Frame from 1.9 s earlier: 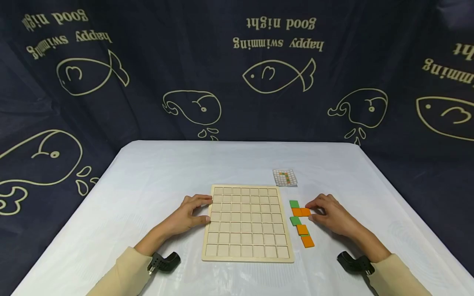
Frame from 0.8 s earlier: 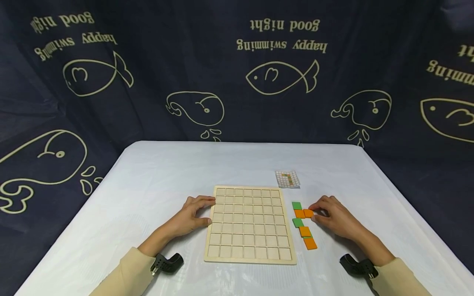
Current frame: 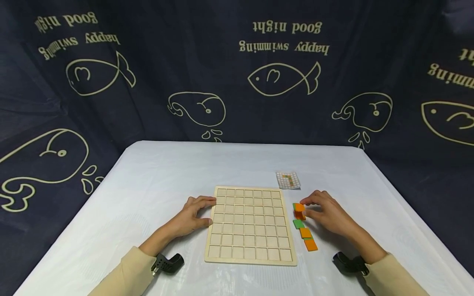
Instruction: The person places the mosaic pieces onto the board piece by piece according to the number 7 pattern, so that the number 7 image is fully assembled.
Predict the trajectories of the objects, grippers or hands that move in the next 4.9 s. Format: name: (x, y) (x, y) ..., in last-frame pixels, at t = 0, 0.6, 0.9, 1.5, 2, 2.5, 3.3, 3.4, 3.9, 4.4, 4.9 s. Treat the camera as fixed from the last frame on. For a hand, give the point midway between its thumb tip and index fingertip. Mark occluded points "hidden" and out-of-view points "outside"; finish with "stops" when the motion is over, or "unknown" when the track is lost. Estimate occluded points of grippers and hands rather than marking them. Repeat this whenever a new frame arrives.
orange square mosaic tile: (299, 207) (282, 201) (273, 200) (257, 198) (247, 197) (242, 194) (240, 197) stops
right hand: (303, 210) (285, 204) (276, 202) (259, 201) (250, 198) (244, 196) (242, 198) stops

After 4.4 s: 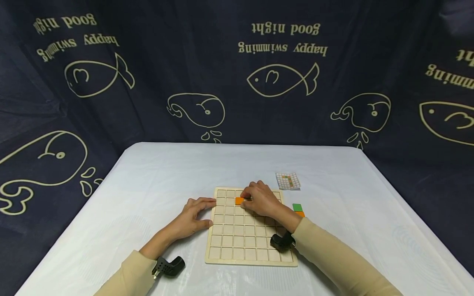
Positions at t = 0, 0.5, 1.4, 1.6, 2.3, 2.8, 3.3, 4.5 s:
right hand: (242, 203) (242, 203) (254, 195) (259, 195) (281, 199) (294, 201) (299, 202) (300, 203)

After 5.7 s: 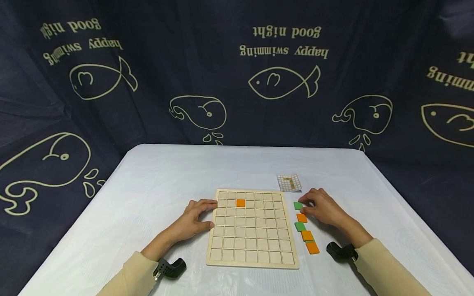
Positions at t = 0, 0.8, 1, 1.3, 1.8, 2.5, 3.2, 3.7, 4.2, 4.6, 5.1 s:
green square mosaic tile: (298, 206) (296, 204) (294, 202) (288, 200) (277, 198) (264, 197) (255, 198) (251, 200) (250, 202) stops
right hand: (302, 207) (299, 207) (297, 205) (292, 203) (281, 200) (267, 199) (258, 201) (253, 203) stops

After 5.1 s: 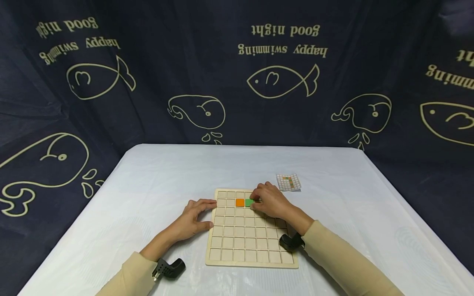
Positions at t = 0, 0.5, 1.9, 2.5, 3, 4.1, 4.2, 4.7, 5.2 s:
right hand: (251, 206) (251, 205) (277, 199) (292, 205) (301, 211) (306, 220) stops

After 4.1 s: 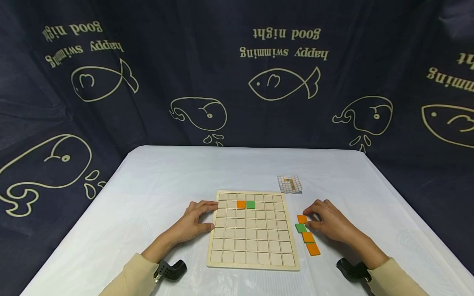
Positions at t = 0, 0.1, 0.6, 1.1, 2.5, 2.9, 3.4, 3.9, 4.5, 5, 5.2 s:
orange square mosaic tile: (302, 219) (302, 219) (302, 219) (302, 219) (296, 212) (288, 208) (274, 204) (267, 202) (261, 202) stops
right hand: (307, 221) (307, 222) (307, 222) (306, 222) (301, 215) (292, 211) (278, 206) (271, 204) (264, 204) stops

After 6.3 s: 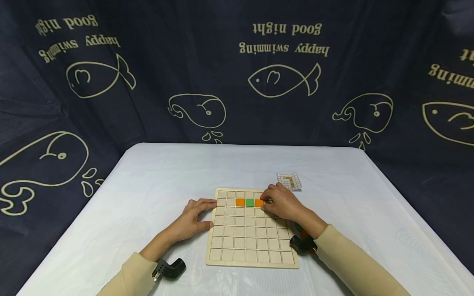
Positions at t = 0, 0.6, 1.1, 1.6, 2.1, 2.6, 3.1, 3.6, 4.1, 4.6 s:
right hand: (262, 206) (262, 204) (268, 199) (279, 201) (288, 207) (294, 214) (296, 222) (297, 228) (300, 229) (304, 229)

